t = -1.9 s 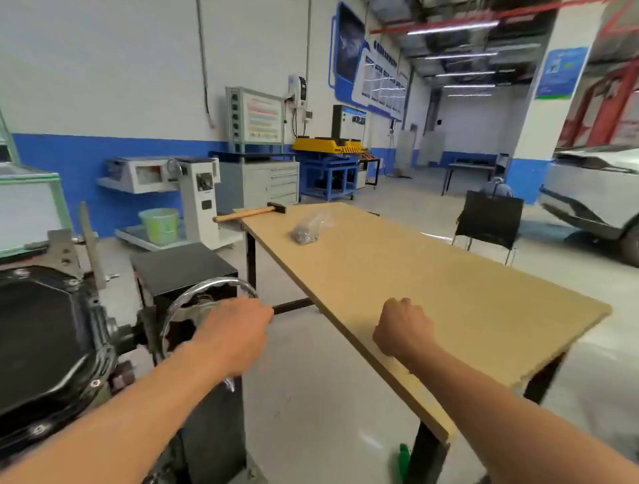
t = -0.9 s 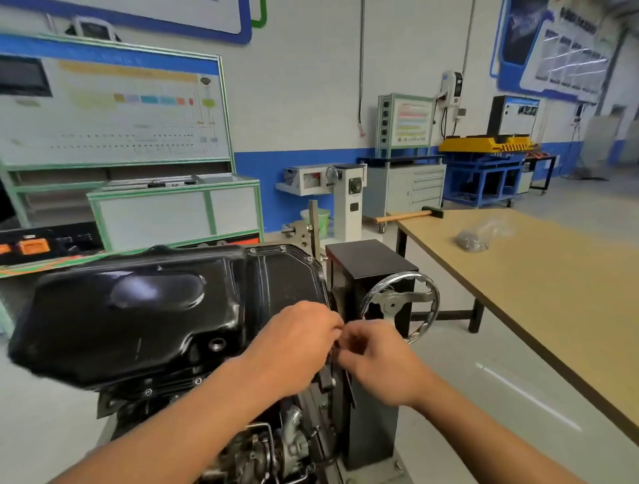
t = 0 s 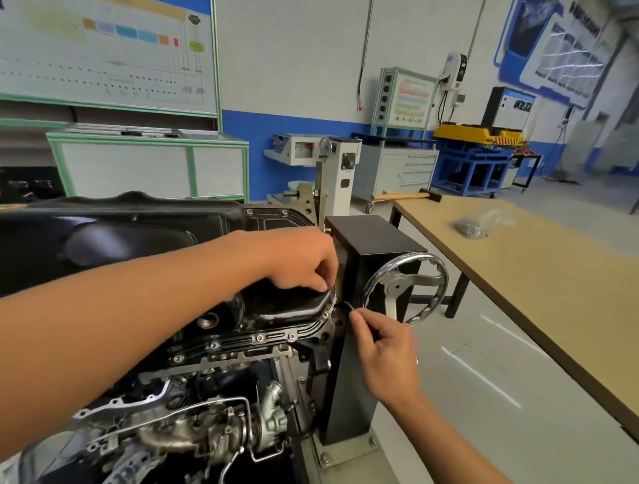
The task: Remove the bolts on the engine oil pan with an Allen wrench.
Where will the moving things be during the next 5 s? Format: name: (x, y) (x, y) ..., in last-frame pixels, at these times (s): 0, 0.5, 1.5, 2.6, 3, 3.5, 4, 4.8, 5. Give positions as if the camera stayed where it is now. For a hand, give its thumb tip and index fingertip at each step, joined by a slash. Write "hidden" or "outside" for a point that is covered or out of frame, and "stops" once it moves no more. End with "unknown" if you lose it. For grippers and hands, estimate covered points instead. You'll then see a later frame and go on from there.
L-shaped Allen wrench: (350, 308) (335, 321) (338, 316) (331, 318) (331, 319) (335, 314) (347, 291) (368, 251) (364, 291)
left hand: (326, 287)/(330, 288) (324, 272)/(329, 272) (326, 274)/(329, 274) (325, 272)/(326, 269) (325, 270)/(326, 268) (327, 276)/(328, 272) (340, 297)/(344, 285) (348, 257)/(350, 247) (349, 287)/(350, 255)
right hand: (353, 312)/(346, 331) (336, 325)/(335, 341) (339, 318)/(338, 316) (334, 318)/(331, 336) (332, 319)/(324, 345) (339, 319)/(344, 318) (347, 291)/(341, 285) (376, 249)/(374, 244) (370, 320)/(371, 329)

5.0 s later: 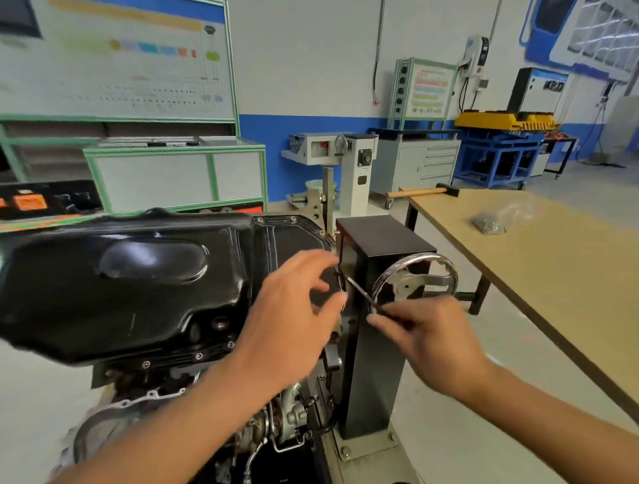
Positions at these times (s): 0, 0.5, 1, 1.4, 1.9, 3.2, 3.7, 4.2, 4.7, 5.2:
L-shaped Allen wrench: (363, 294) (301, 347) (304, 344) (302, 345) (300, 342) (335, 338) (281, 372) (274, 354) (269, 350) (267, 346)
left hand: (345, 292)/(346, 262) (298, 354)/(308, 353) (308, 342)/(306, 374) (302, 343)/(293, 374) (296, 339)/(285, 370) (318, 333)/(332, 335) (270, 354)/(286, 368) (273, 354)/(286, 358) (266, 348)/(275, 367) (259, 347)/(253, 375)
right hand: (369, 321)/(370, 329) (288, 377)/(284, 420) (290, 387)/(287, 422) (283, 378)/(264, 414) (270, 385)/(264, 408) (354, 343)/(350, 334) (288, 391)/(291, 411) (269, 404)/(264, 440) (254, 416)/(251, 443) (234, 420)/(235, 436)

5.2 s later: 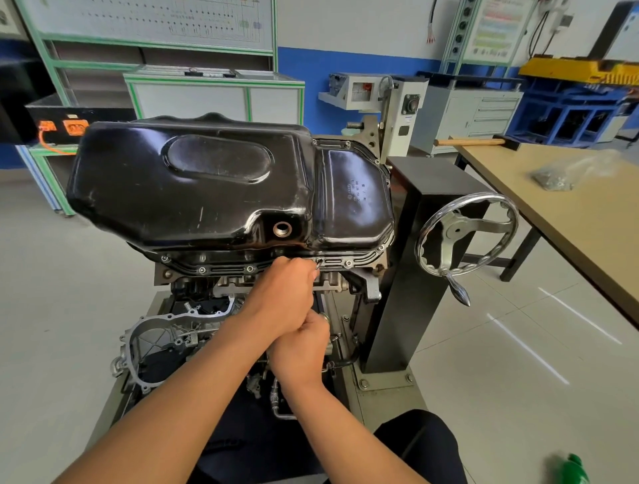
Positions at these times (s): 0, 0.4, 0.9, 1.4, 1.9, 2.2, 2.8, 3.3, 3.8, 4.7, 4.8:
L-shaped Allen wrench: (316, 266) (316, 265) (322, 268) (356, 259) (275, 270) (279, 268) (280, 266) (278, 268) (274, 265) (281, 266) (282, 266)
left hand: (309, 267)/(302, 292) (304, 269)/(300, 290) (322, 269)/(334, 284) (331, 254)/(344, 257) (274, 273)/(290, 287) (277, 271)/(288, 289) (277, 275)/(271, 296) (275, 272)/(290, 282) (268, 268)/(276, 287) (282, 273)/(285, 293) (281, 272)/(291, 290)
right hand: (281, 330)/(286, 339) (278, 325)/(281, 334) (325, 323)/(319, 340) (384, 264)/(379, 253) (268, 342)/(258, 361) (268, 338)/(255, 352) (250, 334)/(242, 348) (262, 330)/(247, 343) (239, 327)/(230, 341) (255, 334)/(247, 349) (265, 333)/(255, 348)

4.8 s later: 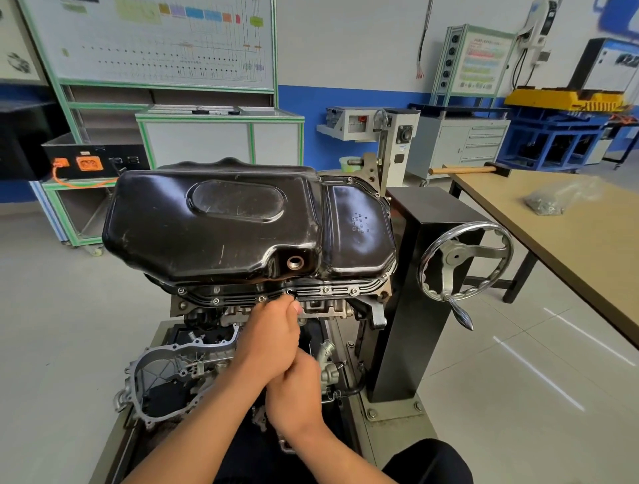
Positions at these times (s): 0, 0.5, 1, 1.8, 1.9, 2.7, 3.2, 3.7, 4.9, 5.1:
L-shaped Allen wrench: (293, 295) (288, 296) (296, 322) (306, 322) (312, 321) (331, 290) (328, 294) (362, 293) (258, 300) (259, 301)
left hand: (291, 301)/(301, 318) (282, 298)/(298, 311) (289, 298)/(304, 313) (290, 300)/(307, 306) (293, 300)/(309, 303) (312, 287)/(314, 286) (302, 291)/(305, 291) (316, 284)/(327, 286) (252, 301)/(250, 326) (253, 301)/(247, 328)
right hand: (277, 361)/(268, 376) (283, 352)/(272, 367) (297, 343)/(296, 364) (309, 337)/(319, 348) (320, 336)/(325, 342) (350, 294)/(357, 293) (346, 300)/(349, 294) (360, 290)/(368, 282) (211, 372)/(204, 390) (209, 371)/(197, 385)

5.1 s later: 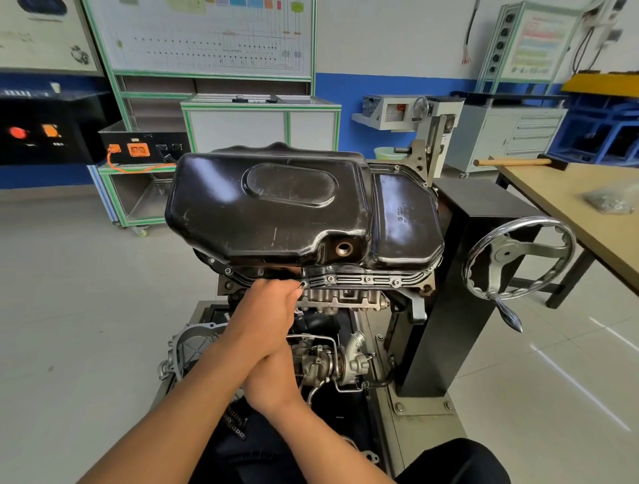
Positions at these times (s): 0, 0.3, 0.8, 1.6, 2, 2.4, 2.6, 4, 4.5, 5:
L-shaped Allen wrench: (302, 285) (301, 285) (300, 287) (300, 285) (299, 287) (312, 346) (333, 330) (254, 288) (255, 288) (261, 337)
left hand: (296, 286)/(289, 310) (295, 284)/(298, 302) (293, 285)/(297, 306) (294, 284)/(298, 307) (293, 287)/(301, 309) (306, 297)/(313, 304) (307, 294)/(317, 300) (251, 292)/(258, 305) (252, 285)/(259, 298) (257, 286)/(268, 300)

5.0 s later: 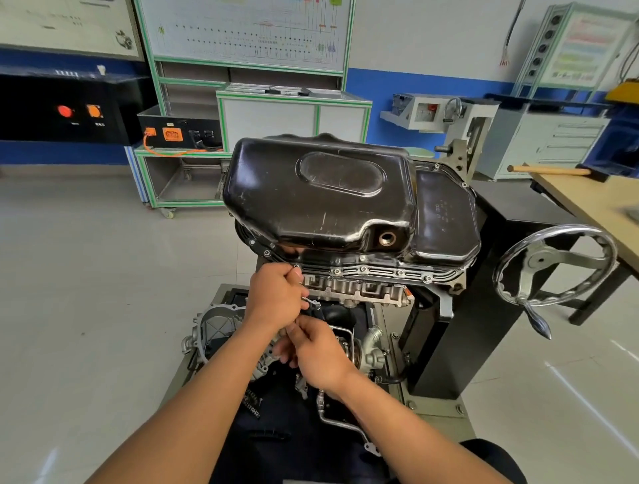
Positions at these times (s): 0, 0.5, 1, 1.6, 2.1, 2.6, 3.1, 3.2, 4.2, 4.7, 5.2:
L-shaped Allen wrench: (295, 317) (312, 308) (333, 269) (340, 268) (337, 270) (339, 273) (263, 260) (255, 259) (261, 249) (260, 252) (277, 261)
left hand: (294, 269)/(304, 284) (295, 267)/(305, 275) (308, 265)/(312, 264) (311, 262)/(316, 260) (309, 266)/(312, 264) (310, 265)/(317, 266) (261, 264)/(267, 266) (254, 261)/(262, 265) (253, 249)/(261, 259) (253, 251)/(258, 264) (274, 260)/(279, 272)
right hand: (290, 324)/(282, 341) (312, 312)/(309, 330) (368, 273)/(357, 269) (365, 267)/(364, 269) (368, 272)/(365, 275) (368, 278)/(366, 277) (247, 327)/(236, 345) (231, 323)/(218, 338) (230, 316)/(223, 322) (226, 308)/(217, 317) (262, 305)/(261, 331)

